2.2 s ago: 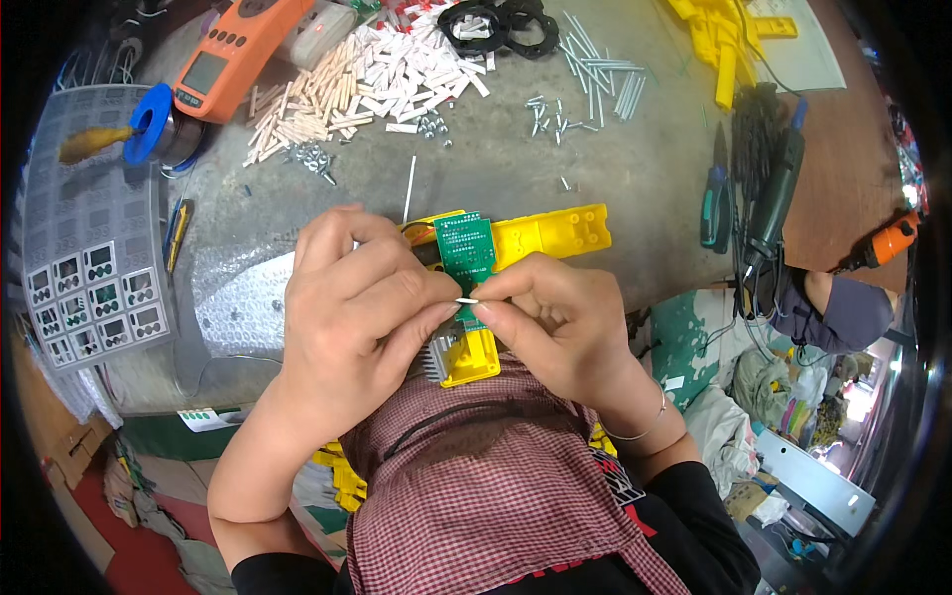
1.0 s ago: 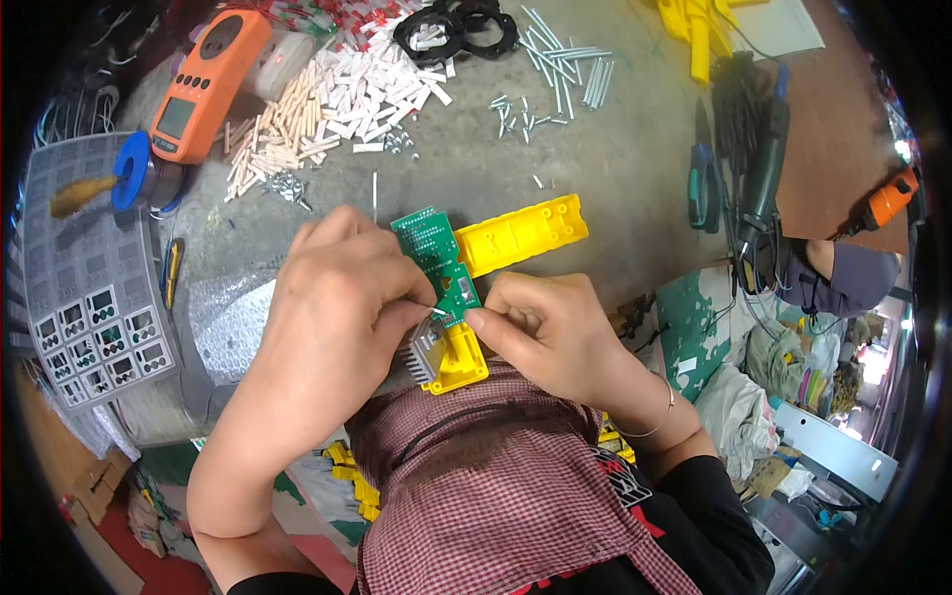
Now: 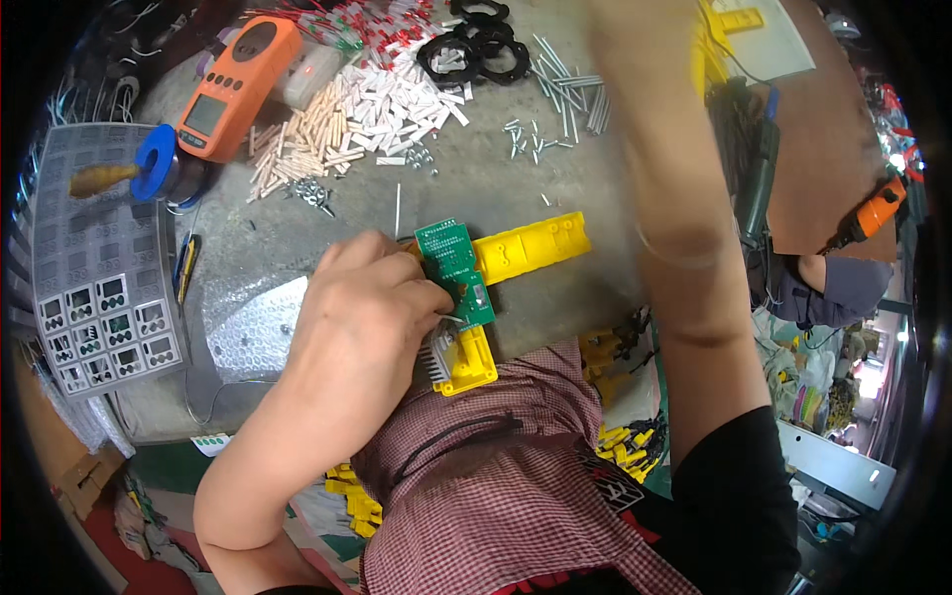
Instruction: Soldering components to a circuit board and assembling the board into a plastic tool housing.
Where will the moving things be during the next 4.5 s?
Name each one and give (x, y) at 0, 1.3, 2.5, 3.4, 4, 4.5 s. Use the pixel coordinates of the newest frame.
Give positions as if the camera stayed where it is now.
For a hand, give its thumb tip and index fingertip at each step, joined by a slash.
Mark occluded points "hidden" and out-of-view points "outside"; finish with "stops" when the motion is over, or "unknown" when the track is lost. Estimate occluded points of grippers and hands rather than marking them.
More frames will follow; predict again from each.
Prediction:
right hand: outside (624, 149)/(610, 152) (639, 159)/(616, 156) (637, 157)/(621, 154) (631, 153)/(613, 157) (647, 149)/(623, 154)

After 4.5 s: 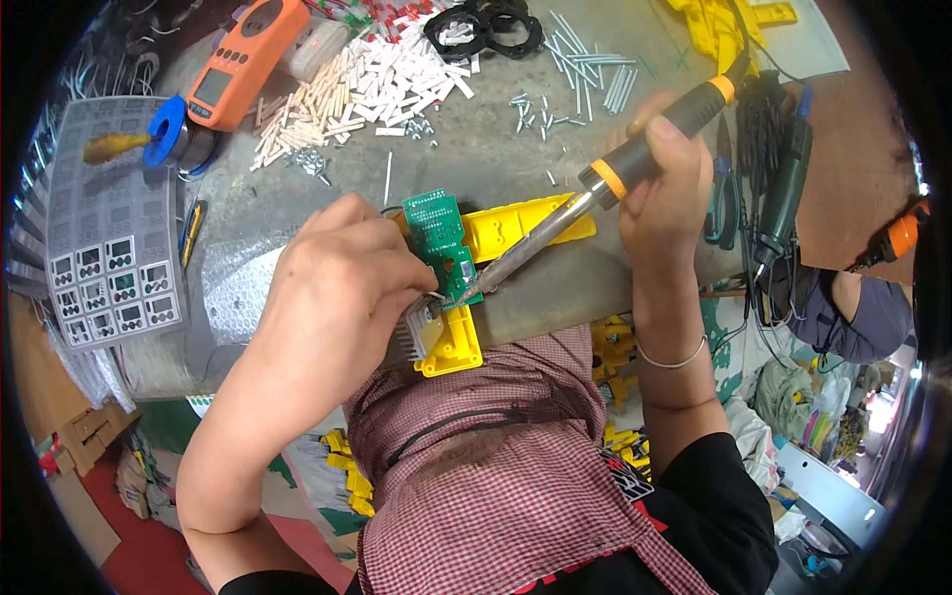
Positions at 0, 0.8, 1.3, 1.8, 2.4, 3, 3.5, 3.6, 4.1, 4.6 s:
black and yellow soldering iron: (611, 177) (623, 172) (625, 172) (615, 167) (623, 171) (619, 168) (618, 146) (614, 145) stops
short white wire: hidden hidden (402, 226) (447, 290) (419, 243) (444, 270) stops
left hand: (402, 299)/(417, 279) (363, 253)/(381, 220) (377, 244)/(375, 226) (414, 296)/(423, 280) (424, 340)/(430, 291) (415, 283)/(421, 266) (416, 279)/(419, 267) (415, 278)/(418, 267) (413, 288)/(422, 271) (411, 281)/(418, 266)
right hand: (656, 118)/(633, 124) (662, 114)/(639, 116) (661, 118)/(636, 119) (654, 105)/(626, 112) (660, 113)/(632, 112) (653, 113)/(627, 117) (655, 93)/(635, 98) (649, 92)/(632, 99) (647, 92)/(626, 100) (643, 90)/(624, 97)

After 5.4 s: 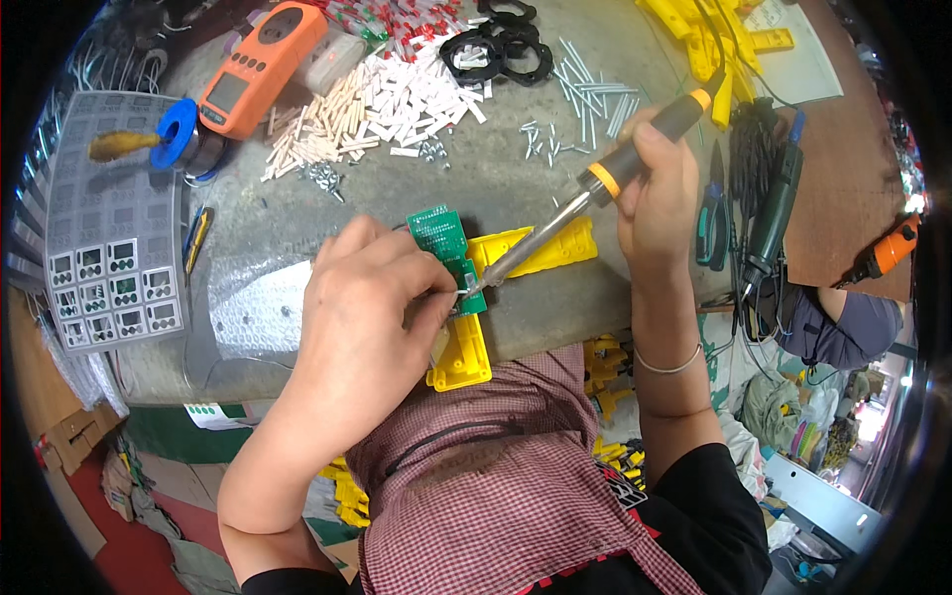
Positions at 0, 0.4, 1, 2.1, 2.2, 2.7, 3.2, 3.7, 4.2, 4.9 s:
black and yellow soldering iron: (607, 177) (608, 181) (613, 183) outside outside outside stops
bundled black power cord: hidden hidden hidden hidden hidden hidden (764, 156) outside (587, 60) (519, 49)
left hand: (433, 300)/(435, 288) (431, 301)/(436, 288) (434, 303)/(437, 290) (451, 362)/(456, 311) (451, 360)/(455, 308) (441, 356)/(420, 289) (409, 304)/(419, 264) (600, 355)/(626, 320) (505, 171)/(483, 187) (407, 208)/(432, 147)
right hand: (642, 124)/(627, 131) (643, 129)/(626, 133) (654, 126)/(632, 136) outside outside (745, 135)/(747, 116) (774, 159)/(782, 161) (775, 32)/outside (613, 103)/(557, 93) (459, 173)/(462, 210)

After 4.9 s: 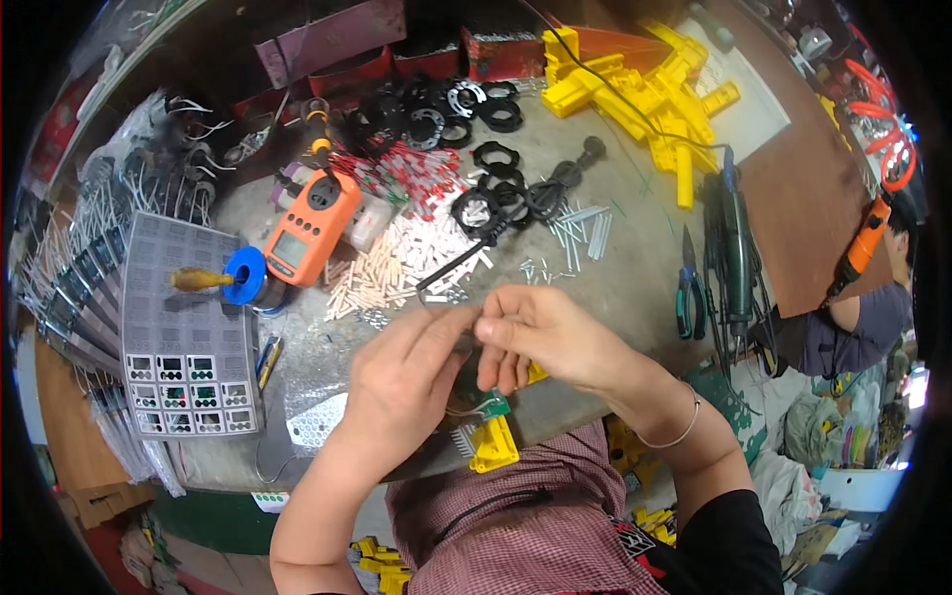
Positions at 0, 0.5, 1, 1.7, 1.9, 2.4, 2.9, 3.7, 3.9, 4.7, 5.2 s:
black and yellow soldering iron: (317, 122) (317, 122) (486, 109) (577, 303) (578, 306) (582, 308) (576, 308) (576, 309) (576, 309) (596, 300) (562, 296)
bundled black power cord: (509, 220) (473, 250) (486, 247) (505, 261) (505, 258) (505, 259) (505, 259) (508, 258) (508, 258) (506, 260) (529, 221)
left hand: (445, 348)/(459, 309) (438, 357)/(444, 346) (436, 366)/(430, 358) (446, 392)/(450, 382) (446, 392)/(450, 382) (449, 393)/(456, 383) (451, 392)/(453, 381) (448, 392)/(456, 383) (445, 391)/(455, 383) (446, 393)/(452, 385) (429, 395)/(431, 386)
right hand: (479, 322)/(484, 345) (405, 188)/(396, 178) (515, 117)/(506, 88) (598, 258)/(589, 263) (599, 261)/(591, 264) (605, 263)/(593, 273) (594, 265)/(593, 264) (594, 266)/(592, 269) (600, 264)/(591, 275) (619, 252)/(610, 265) (575, 258)/(568, 272)

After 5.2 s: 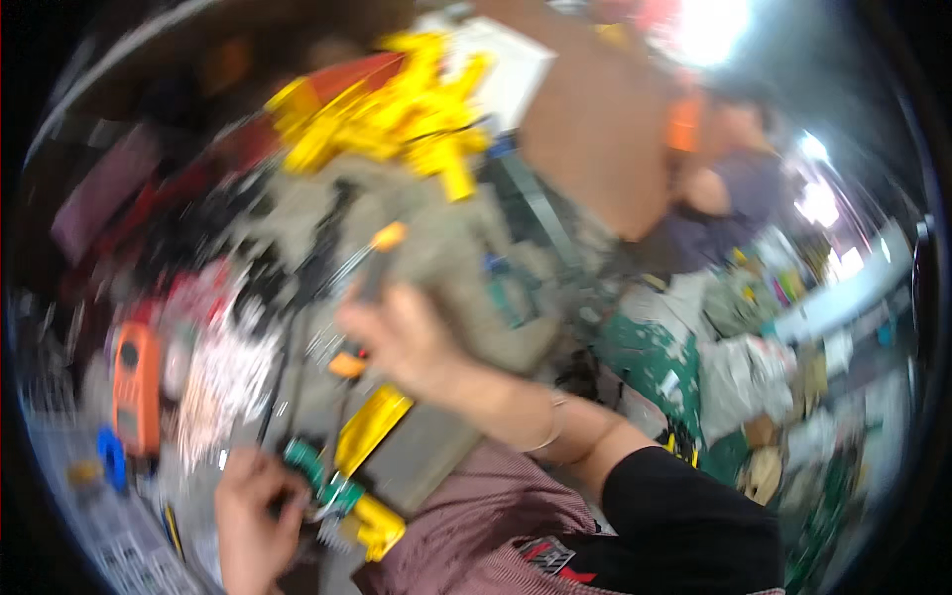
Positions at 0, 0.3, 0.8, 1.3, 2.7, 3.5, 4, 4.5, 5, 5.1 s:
black and yellow soldering iron: (353, 354) (342, 356) (378, 320) (371, 324) (378, 329) (377, 320) (369, 330) (379, 330) stops
bundled black power cord: (302, 293) (301, 300) (288, 335) stops
left hand: (297, 500)/(291, 492) (289, 494)/(283, 483) (284, 479)/(278, 460) (302, 476)/(300, 467) (310, 478)/(307, 467) (308, 475)/(302, 467) (310, 478)/(306, 469) stops
right hand: (343, 311)/(349, 327) (328, 307)/(336, 318) (363, 265)/(363, 285) (358, 277)/(359, 297) (367, 280)/(366, 296) (375, 268)/(372, 294) (353, 283)/(370, 309) (367, 282)/(367, 288) (369, 277)/(372, 294) unknown

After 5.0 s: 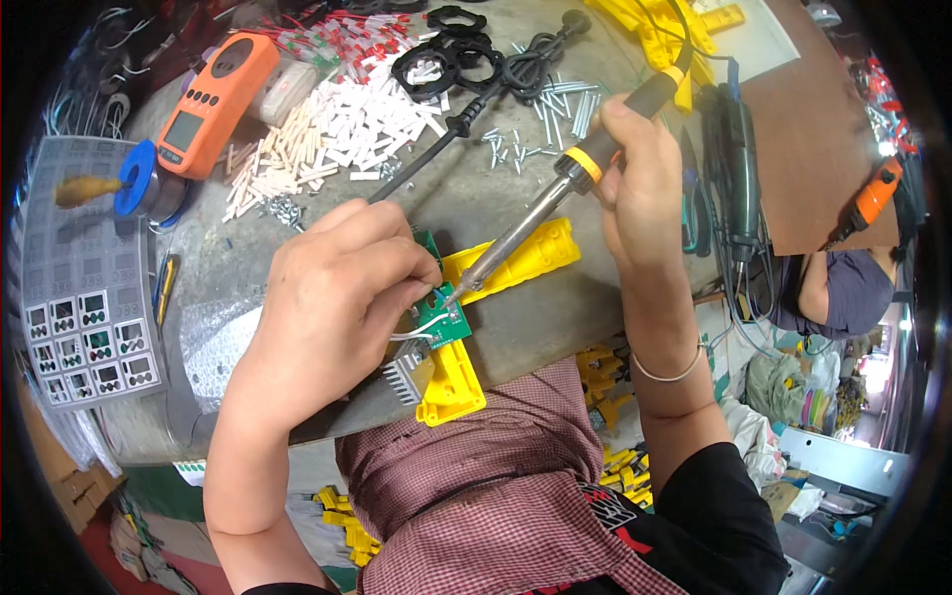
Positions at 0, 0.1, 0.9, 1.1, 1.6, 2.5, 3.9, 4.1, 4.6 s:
black and yellow soldering iron: (588, 161) (589, 161) (604, 162) (601, 162) (598, 162) (634, 145) (590, 151) (588, 152) (574, 155)
thin solder wire: hidden hidden hidden hidden hidden (240, 403) (392, 311) (431, 308) (421, 300)
left hand: (401, 291)/(411, 277) (402, 291)/(412, 277) (401, 294)/(414, 281) (400, 292)/(413, 279) (404, 288)/(417, 272) (207, 400)/(188, 391) (355, 331)/(377, 300) (381, 320)/(403, 296) (375, 306)/(395, 254)

